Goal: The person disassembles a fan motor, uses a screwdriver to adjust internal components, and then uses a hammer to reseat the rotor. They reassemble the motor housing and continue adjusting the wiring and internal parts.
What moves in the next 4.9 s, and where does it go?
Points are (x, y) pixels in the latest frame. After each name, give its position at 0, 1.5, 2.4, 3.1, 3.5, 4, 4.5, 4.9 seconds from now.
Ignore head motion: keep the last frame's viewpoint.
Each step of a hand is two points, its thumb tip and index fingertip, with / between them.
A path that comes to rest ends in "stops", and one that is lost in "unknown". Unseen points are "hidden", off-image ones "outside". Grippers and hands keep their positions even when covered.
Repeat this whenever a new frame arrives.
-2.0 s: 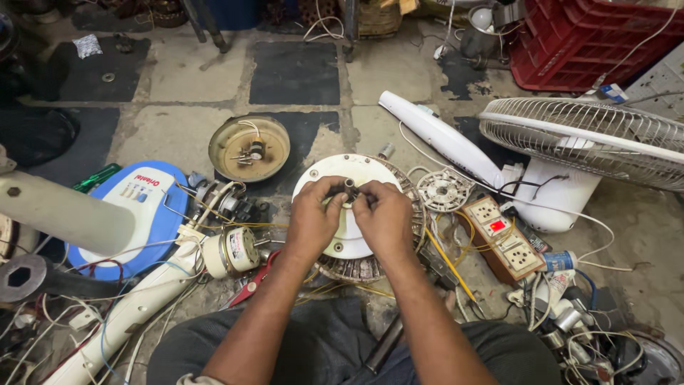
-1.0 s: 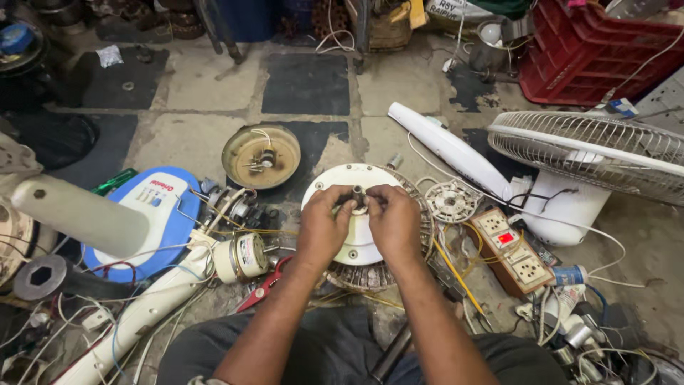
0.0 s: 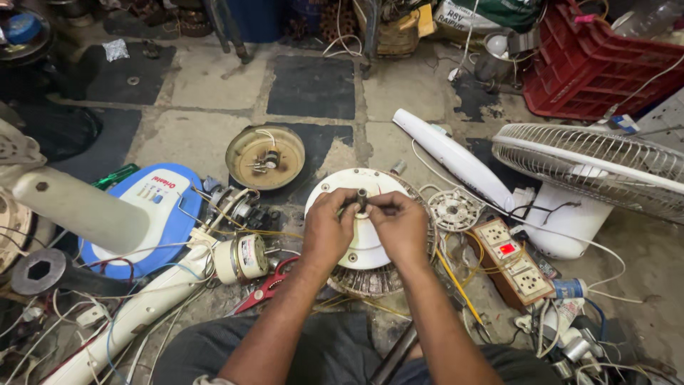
left hand: (355, 207)/(355, 197) (355, 207)/(353, 194) (356, 207)/(353, 197) (356, 208)/(352, 198) (370, 213)/(353, 200) (369, 211)/(354, 198) (366, 216)/(358, 200) (361, 214)/(354, 199)
right hand: (368, 208)/(369, 204) (370, 203)/(373, 201) (371, 205)/(373, 202) (367, 211)/(372, 205) (468, 226)/(469, 214) (413, 293)/(412, 280) (407, 297)/(404, 288) (389, 302)/(385, 289)

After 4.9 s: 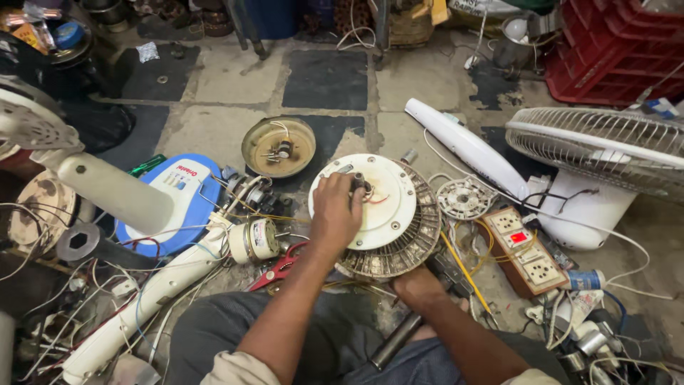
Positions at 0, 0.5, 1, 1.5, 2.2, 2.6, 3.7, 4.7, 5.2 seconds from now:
small yellow screwdriver: hidden hidden (370, 197) (370, 197) (367, 199) (381, 206) (376, 200) (378, 200) (411, 197)
right hand: (394, 282)/(390, 270) (392, 260)/(385, 246) (373, 203)/(369, 190) (375, 202)/(368, 190) (369, 196)/(365, 190) (380, 211)/(376, 191) (377, 205)/(371, 189) (374, 202)/(369, 188) (390, 199)/(396, 187)

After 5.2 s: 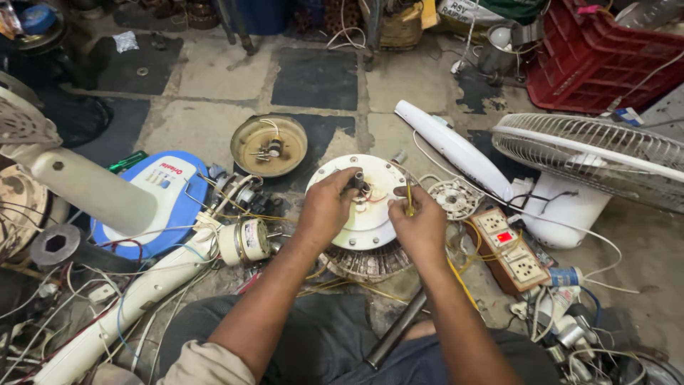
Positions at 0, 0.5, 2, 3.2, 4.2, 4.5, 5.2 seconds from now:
small yellow screwdriver: (409, 200) (398, 192) (410, 179) (386, 180) (394, 178) (388, 181) (376, 186)
right hand: (389, 202)/(394, 189) (372, 202)/(390, 194) (384, 180)/(387, 175) (373, 192)/(374, 185) (374, 188)/(382, 181) (370, 195)/(378, 192) (370, 192)/(376, 187)

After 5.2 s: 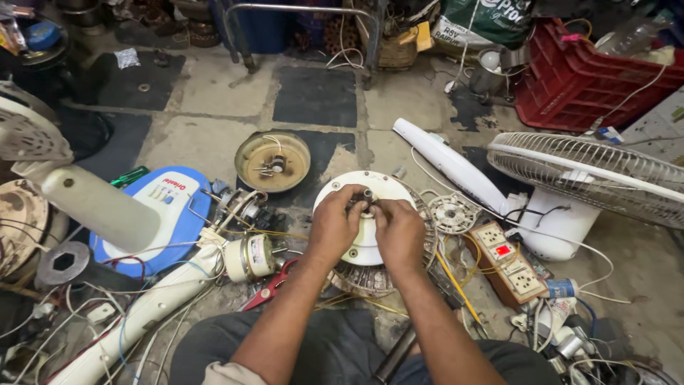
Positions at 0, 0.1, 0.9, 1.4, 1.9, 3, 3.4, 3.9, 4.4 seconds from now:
small yellow screwdriver: (379, 205) (387, 203) (384, 202) (382, 199) (392, 195) (397, 195) (388, 199) (389, 192) (400, 196)

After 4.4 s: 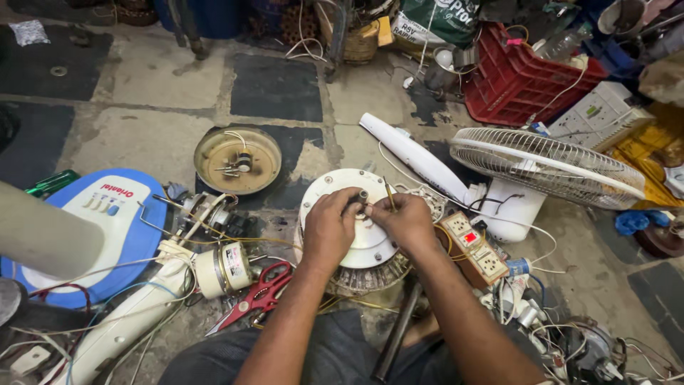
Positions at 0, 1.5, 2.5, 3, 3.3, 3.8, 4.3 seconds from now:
white round fan motor: (351, 218) (352, 218) (353, 215) (333, 218) (339, 217) (353, 214) (349, 218)
small yellow screwdriver: (390, 197) (375, 194) hidden hidden hidden (400, 197) (393, 196)
left hand: (357, 205)/(358, 191) (355, 207)/(357, 193) (352, 210)/(354, 195) (349, 222)/(349, 210) (354, 227)/(354, 213) stops
right hand: (369, 210)/(376, 211) (365, 209)/(367, 206) (369, 209)/(371, 193) unknown

